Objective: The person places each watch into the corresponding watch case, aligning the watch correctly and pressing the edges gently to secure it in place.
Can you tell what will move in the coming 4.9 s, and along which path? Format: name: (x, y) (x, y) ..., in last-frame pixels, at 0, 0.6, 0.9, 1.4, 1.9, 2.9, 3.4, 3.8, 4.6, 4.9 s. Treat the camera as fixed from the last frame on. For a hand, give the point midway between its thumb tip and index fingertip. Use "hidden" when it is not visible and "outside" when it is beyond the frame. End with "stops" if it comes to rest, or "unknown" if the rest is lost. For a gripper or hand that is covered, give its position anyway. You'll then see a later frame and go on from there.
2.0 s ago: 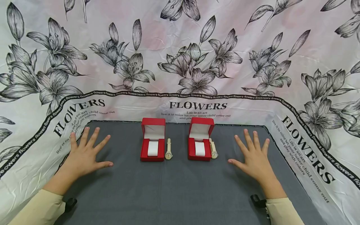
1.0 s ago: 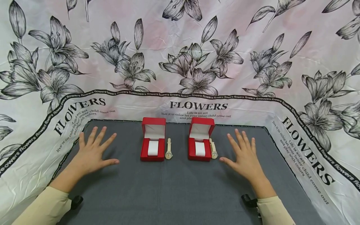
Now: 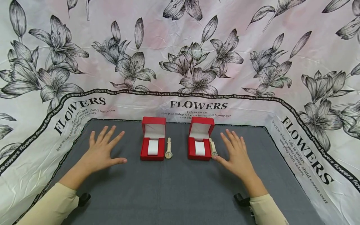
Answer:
left hand: (129, 145) (135, 145) (138, 146) (142, 145) (146, 144) (152, 145) (154, 146) stops
right hand: (220, 145) (215, 146) (213, 146) (208, 145) (203, 146) (191, 149) (185, 151) (180, 152) (173, 152) (172, 152)

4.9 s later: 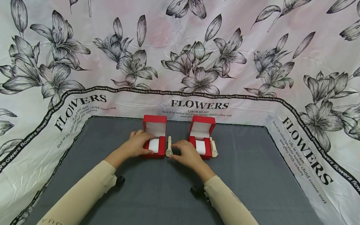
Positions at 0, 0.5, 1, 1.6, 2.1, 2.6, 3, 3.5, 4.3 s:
white watch cushion: (154, 145) (154, 146) (154, 144) (153, 143) (154, 143) (157, 147) (161, 151) (169, 154) (171, 155)
cream wristwatch: (169, 151) (169, 151) (168, 152) (170, 151) (174, 149) stops
left hand: (158, 144) (158, 145) (158, 144) (158, 143) (159, 143) (161, 147) (165, 150) (173, 153) (174, 153)
right hand: (173, 151) (173, 152) (172, 151) (174, 150) (179, 149) stops

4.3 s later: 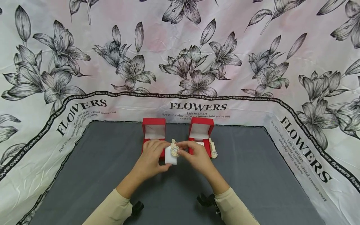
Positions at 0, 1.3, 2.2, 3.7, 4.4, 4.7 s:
cream wristwatch: (174, 151) (172, 155) (172, 151) (172, 157) (174, 161) (175, 161)
left hand: (173, 154) (171, 159) (169, 157) (170, 159) (172, 162) (172, 162)
right hand: (179, 148) (178, 162) (179, 160) (180, 159) (180, 162) (180, 163)

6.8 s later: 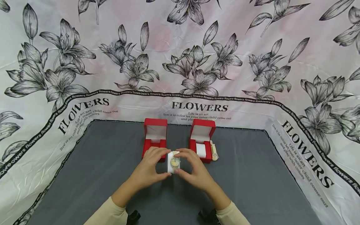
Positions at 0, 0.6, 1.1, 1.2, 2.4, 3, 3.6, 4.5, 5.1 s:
white watch cushion: (173, 162) (173, 161) (170, 156) (170, 156) (167, 155) (164, 151) (155, 142) stops
cream wristwatch: (175, 162) (174, 162) (171, 157) (171, 157) (167, 155) (164, 151) (155, 141) stops
left hand: (174, 162) (173, 161) (171, 156) (171, 156) (168, 154) (164, 151) (155, 142) stops
right hand: (178, 162) (176, 162) (173, 156) (173, 156) (175, 155) (171, 151) (163, 142) stops

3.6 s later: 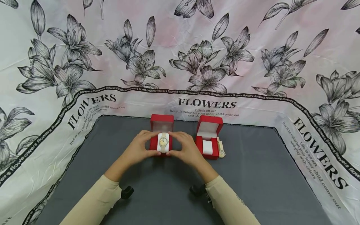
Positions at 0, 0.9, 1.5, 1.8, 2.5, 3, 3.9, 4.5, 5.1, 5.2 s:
left hand: (164, 143) (161, 140) (162, 141) (163, 141) (163, 142) (163, 142) (162, 142) (152, 127) (154, 121) (155, 121)
right hand: (171, 142) (167, 141) (168, 140) (168, 141) (168, 142) (168, 143) (170, 140) (180, 127) (176, 121) (176, 121)

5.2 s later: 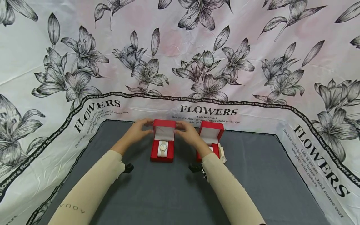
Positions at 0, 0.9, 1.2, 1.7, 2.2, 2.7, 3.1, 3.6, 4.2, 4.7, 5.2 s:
red hinged watch box: (163, 141) (163, 142) (163, 143) (163, 144) (163, 145) (162, 146) (162, 147) stops
left hand: (157, 126) (158, 127) (157, 128) (157, 129) (157, 131) (156, 134) (157, 135) (157, 137) (157, 140) stops
right hand: (178, 127) (178, 129) (177, 131) (177, 132) (177, 133) (176, 136) (176, 137) (176, 140) (176, 141) stops

